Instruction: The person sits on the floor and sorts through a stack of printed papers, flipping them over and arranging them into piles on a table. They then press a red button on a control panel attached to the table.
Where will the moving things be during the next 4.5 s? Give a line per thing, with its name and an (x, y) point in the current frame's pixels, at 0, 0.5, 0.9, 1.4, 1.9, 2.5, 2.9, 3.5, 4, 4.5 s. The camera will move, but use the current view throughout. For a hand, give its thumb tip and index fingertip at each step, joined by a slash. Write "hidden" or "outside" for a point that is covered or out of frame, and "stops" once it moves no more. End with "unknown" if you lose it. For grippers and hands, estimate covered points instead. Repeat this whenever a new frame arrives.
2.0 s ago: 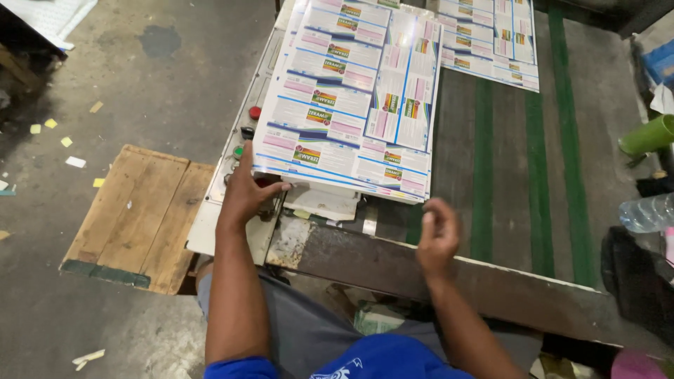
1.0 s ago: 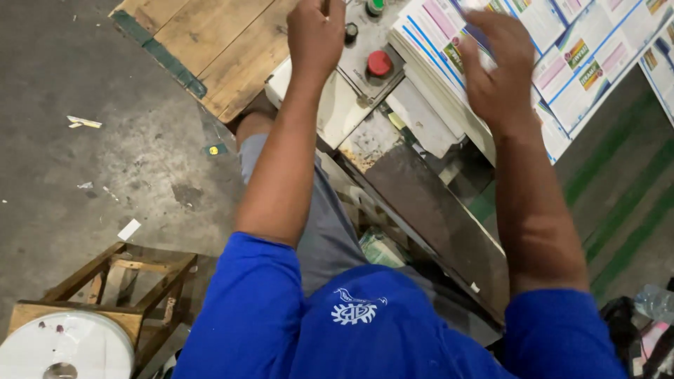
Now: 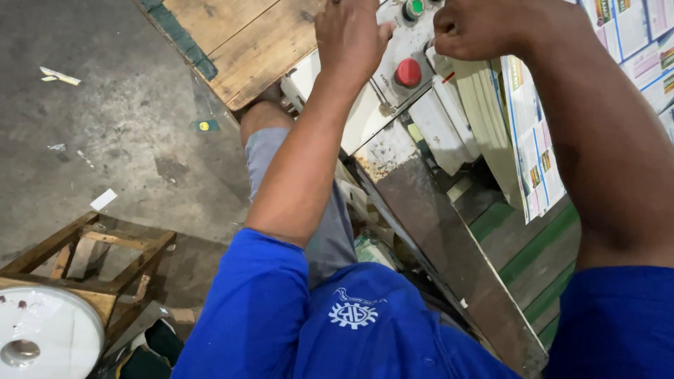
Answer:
stack of printed sheets: (621, 53) (622, 55) (622, 57) (623, 63) (622, 66) (547, 119) (534, 126) (568, 53) (579, 23) (582, 61)
left hand: (389, 29)/(378, 3) (394, 43)/(384, 19) (413, 71)/(402, 53) (402, 77)/(403, 56) (403, 43)/(404, 38) (422, 61)/(426, 61) (415, 73)/(425, 64) (426, 14)/(432, 29) (433, 26)/(435, 34) (410, 78)/(437, 29)
right hand: (441, 42)/(443, 33) (439, 44)/(439, 35) (439, 47)/(442, 41) (435, 52)/(437, 44) (440, 44)/(434, 47) (457, 62)/(447, 70) (438, 74)/(426, 74) (396, 105)/(392, 86) (420, 98)/(419, 74) (406, 86)/(403, 78)

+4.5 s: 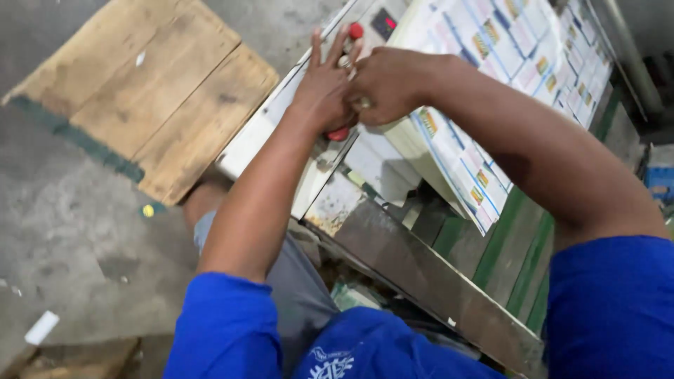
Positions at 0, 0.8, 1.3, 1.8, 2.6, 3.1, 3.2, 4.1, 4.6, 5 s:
stack of printed sheets: (495, 68) (491, 107) stops
left hand: (359, 108)/(372, 63) (338, 50)/(337, 17) (386, 90)/(388, 70) (422, 351)/(416, 337) (394, 339)/(394, 324) (395, 342)/(392, 325) (393, 341)/(392, 323) (391, 343)/(390, 323) stops
right hand: (362, 116)/(356, 110) (369, 147)/(371, 130) (502, 261)/(517, 243) (479, 299)/(488, 290) (484, 309)/(486, 302) stops

